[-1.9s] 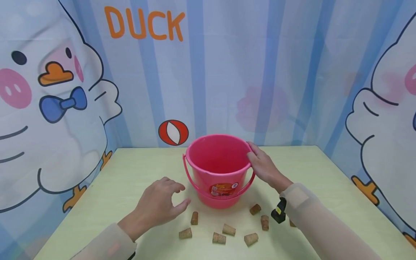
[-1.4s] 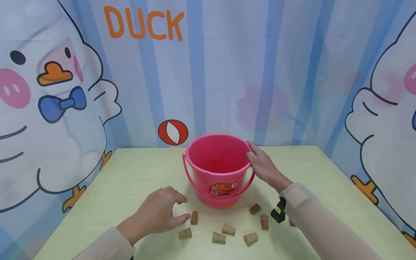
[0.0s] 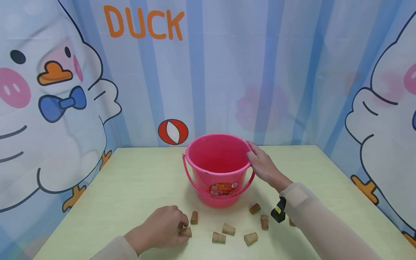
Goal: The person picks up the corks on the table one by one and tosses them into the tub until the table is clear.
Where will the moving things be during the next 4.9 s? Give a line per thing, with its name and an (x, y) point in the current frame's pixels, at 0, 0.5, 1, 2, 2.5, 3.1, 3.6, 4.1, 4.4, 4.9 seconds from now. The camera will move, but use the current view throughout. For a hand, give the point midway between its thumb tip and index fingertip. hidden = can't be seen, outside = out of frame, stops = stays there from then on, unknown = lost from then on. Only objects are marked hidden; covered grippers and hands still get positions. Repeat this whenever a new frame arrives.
tan wine cork: (187, 233) (186, 233) (187, 227) (190, 215) (190, 205) (193, 191) (196, 181) (201, 171) (204, 166) (209, 160)
left hand: (188, 228) (185, 228) (188, 222) (194, 211) (195, 203) (197, 189) (199, 181) (202, 172) (206, 168) (210, 160)

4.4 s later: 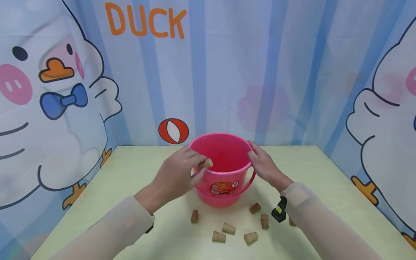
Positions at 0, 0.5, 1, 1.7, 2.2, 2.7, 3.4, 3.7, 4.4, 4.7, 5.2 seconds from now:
tan wine cork: (206, 164) (211, 158) (215, 158) hidden hidden hidden hidden hidden hidden hidden hidden
left hand: (207, 166) (211, 159) (213, 159) (213, 157) (209, 157) (203, 162) (199, 172) (197, 176) (194, 184) (193, 191) (193, 198)

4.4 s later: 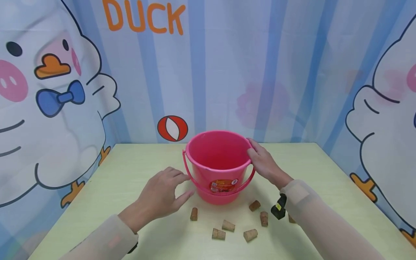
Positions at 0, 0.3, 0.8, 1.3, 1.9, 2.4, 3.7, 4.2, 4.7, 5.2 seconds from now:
left hand: (194, 182) (192, 189) (192, 196) (195, 201) (198, 204) (198, 205) (196, 210) (196, 211) (196, 211) (200, 208)

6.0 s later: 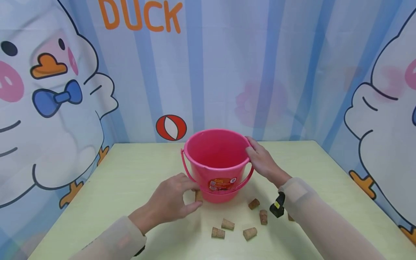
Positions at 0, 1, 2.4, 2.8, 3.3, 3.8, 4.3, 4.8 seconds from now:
brown wine cork: (199, 196) (203, 179) (210, 155) (211, 153) (213, 154) hidden hidden hidden
left hand: (204, 192) (207, 178) (211, 157) (212, 155) (212, 156) (213, 152) (213, 154) (212, 162)

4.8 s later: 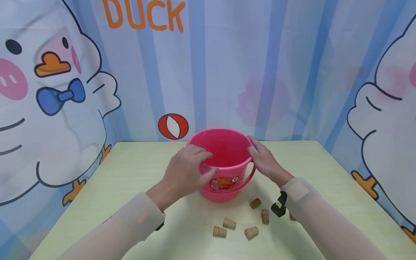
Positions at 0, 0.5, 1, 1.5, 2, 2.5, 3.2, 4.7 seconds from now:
left hand: (214, 161) (213, 167) (214, 173) (214, 179) (214, 188) (214, 196) (217, 204) (219, 227)

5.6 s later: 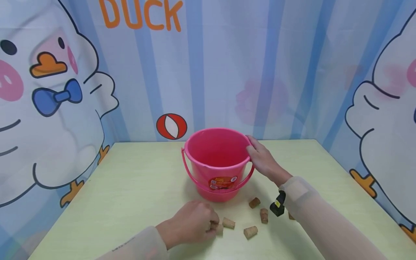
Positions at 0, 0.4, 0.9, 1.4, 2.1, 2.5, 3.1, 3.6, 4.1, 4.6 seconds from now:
tan wine cork: (217, 227) (217, 223) (217, 217) (216, 208) (217, 199) (216, 195) (215, 185) (215, 176) (215, 166) (215, 161)
left hand: (216, 223) (216, 220) (216, 214) (217, 206) (218, 197) (218, 193) (217, 185) (215, 176) (215, 168) (215, 162)

